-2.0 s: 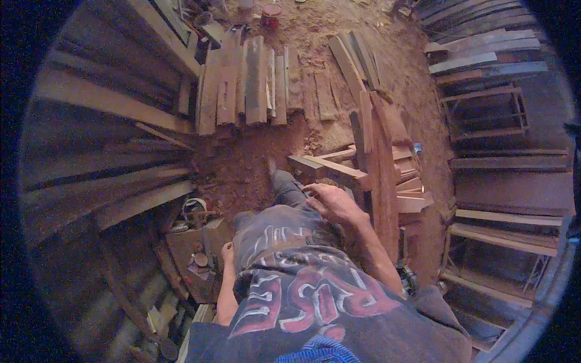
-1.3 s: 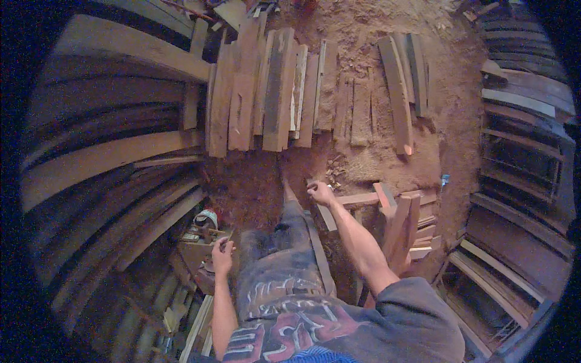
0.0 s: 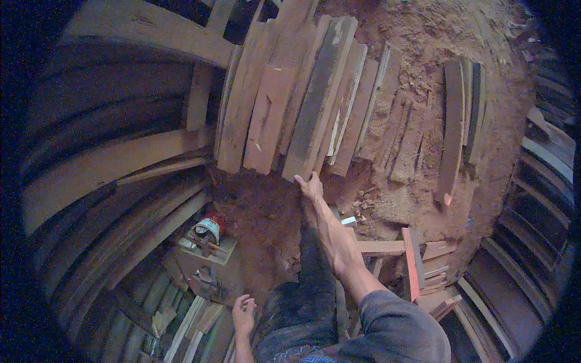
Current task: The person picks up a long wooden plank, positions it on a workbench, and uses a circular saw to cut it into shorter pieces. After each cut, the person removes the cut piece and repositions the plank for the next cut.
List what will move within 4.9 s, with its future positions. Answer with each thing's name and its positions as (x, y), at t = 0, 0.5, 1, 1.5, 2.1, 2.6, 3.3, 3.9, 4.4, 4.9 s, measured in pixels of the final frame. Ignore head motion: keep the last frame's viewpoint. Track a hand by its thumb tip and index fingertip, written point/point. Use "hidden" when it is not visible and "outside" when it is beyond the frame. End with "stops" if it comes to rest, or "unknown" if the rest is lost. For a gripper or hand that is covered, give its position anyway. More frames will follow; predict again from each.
long wooden plank: (320, 98) (323, 115) (313, 197) (315, 200) (305, 273) outside outside outside outside outside
left hand: (252, 301)/(248, 296) (261, 267)/(250, 257) (286, 229)/(311, 230) (288, 233)/(310, 228) (303, 299)/(315, 285) (301, 320)/(315, 315) (323, 361)/(332, 348) (343, 362)/(346, 356) outside outside
right hand: (295, 176)/(309, 173) (305, 198)/(313, 194) (302, 285)/(306, 276) (307, 246)/(324, 225) (311, 285)/(312, 262) outside outside outside outside outside

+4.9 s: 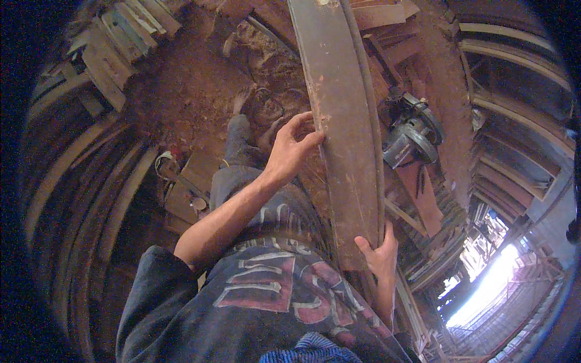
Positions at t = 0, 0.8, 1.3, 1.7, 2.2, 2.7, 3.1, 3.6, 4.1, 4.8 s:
long wooden plank: (348, 132) (347, 119) (343, 108) (341, 107) (339, 107) (342, 58) (305, 6) (312, 30) (310, 27) (292, 15)
left hand: (322, 133)/(315, 115) (322, 119)/(315, 116) (322, 123)/(320, 120) (319, 122)/(319, 119) (318, 119)/(305, 105) (354, 69)/(320, 60) (369, 59)/(301, 49) (351, 71)/(297, 51) (345, 63)/(291, 45) (327, 30)/(269, 23)
right hand: (353, 239)/(378, 219) (355, 236)/(377, 213) (356, 229)/(369, 209) (352, 227)/(366, 207) (350, 219)/(369, 201) (380, 172)/(403, 150) (361, 110)/(373, 87) (414, 149)/(428, 138) (411, 166)/(410, 150) (399, 163)/(400, 147)

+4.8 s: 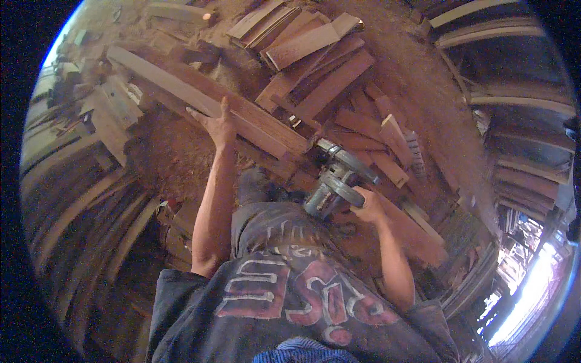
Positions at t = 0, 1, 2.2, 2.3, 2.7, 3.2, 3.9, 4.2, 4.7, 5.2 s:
long wooden plank: (195, 98) (177, 91) stops
metal circular saw: (340, 179) (343, 167) stops
dark metal pliers: hidden (359, 201) (363, 194) (364, 194) (362, 195) (361, 192) (366, 197) (368, 199) stops
left hand: (228, 99)/(185, 109) (370, 168)/(374, 158) (329, 171)/(329, 168) (329, 172)/(329, 168) (329, 178)/(329, 171) (336, 168)/(344, 146) (338, 163)/(335, 158) (337, 164)/(339, 157) (339, 163)/(341, 158) (329, 168)/(331, 158)
right hand: (350, 208)/(349, 190) (357, 217)/(357, 198) (367, 210)/(356, 188) (368, 210)/(357, 188) (365, 210)/(355, 191) (364, 212)/(358, 194) (341, 156)/(337, 150) (341, 155)/(338, 150) (343, 180)/(346, 163) (331, 173)/(332, 161)

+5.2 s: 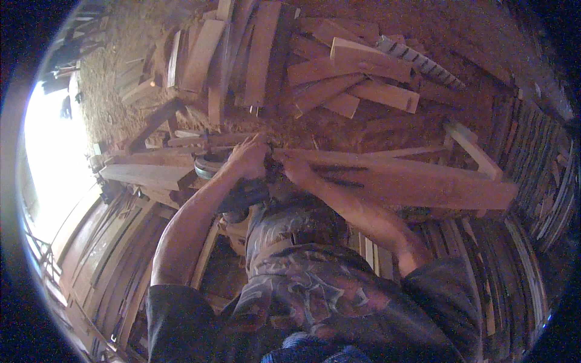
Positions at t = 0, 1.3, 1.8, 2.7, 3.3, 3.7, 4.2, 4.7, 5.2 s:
metal circular saw: (231, 180) (231, 180) (231, 180) (231, 180) (231, 180) (231, 180) (231, 180) (231, 180) (194, 239)
dark metal pliers: (340, 174) (313, 170) (313, 179) (308, 169) (308, 168) (312, 169) (319, 160) (334, 168) hidden
left hand: (257, 168)/(263, 154) (263, 166)/(266, 155) (272, 162)/(271, 145) (268, 158)/(269, 147) (270, 164)/(274, 153) (275, 162)/(275, 158) (283, 155)/(285, 152) (278, 153)/(281, 145) (218, 220)/(214, 212)
right hand: (275, 166)/(275, 150) (340, 181)/(337, 161) (330, 194)/(309, 172) (337, 184)/(325, 168) (336, 183)/(322, 168) (339, 176)/(325, 163) (338, 171)/(331, 157) (345, 176)/(335, 162) (336, 186)/(328, 174)

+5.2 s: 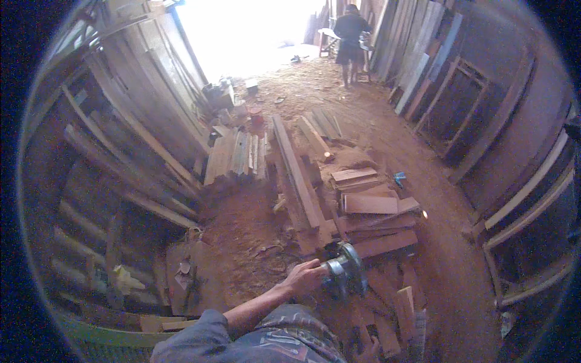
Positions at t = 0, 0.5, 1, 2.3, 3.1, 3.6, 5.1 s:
metal circular saw: (342, 272) (343, 273) (354, 280) (332, 273) (328, 271) stops
left hand: (324, 278)/(328, 273) (292, 280)/(294, 276) (242, 254)/(245, 249) (310, 232)/(308, 233) (308, 230)/(301, 235) (308, 231)/(301, 237) (308, 229)/(303, 232)
right hand: (357, 342)/(366, 333) (335, 281)/(346, 275) (341, 288)/(351, 283) (318, 269)/(329, 264) (315, 263)/(322, 266) stops

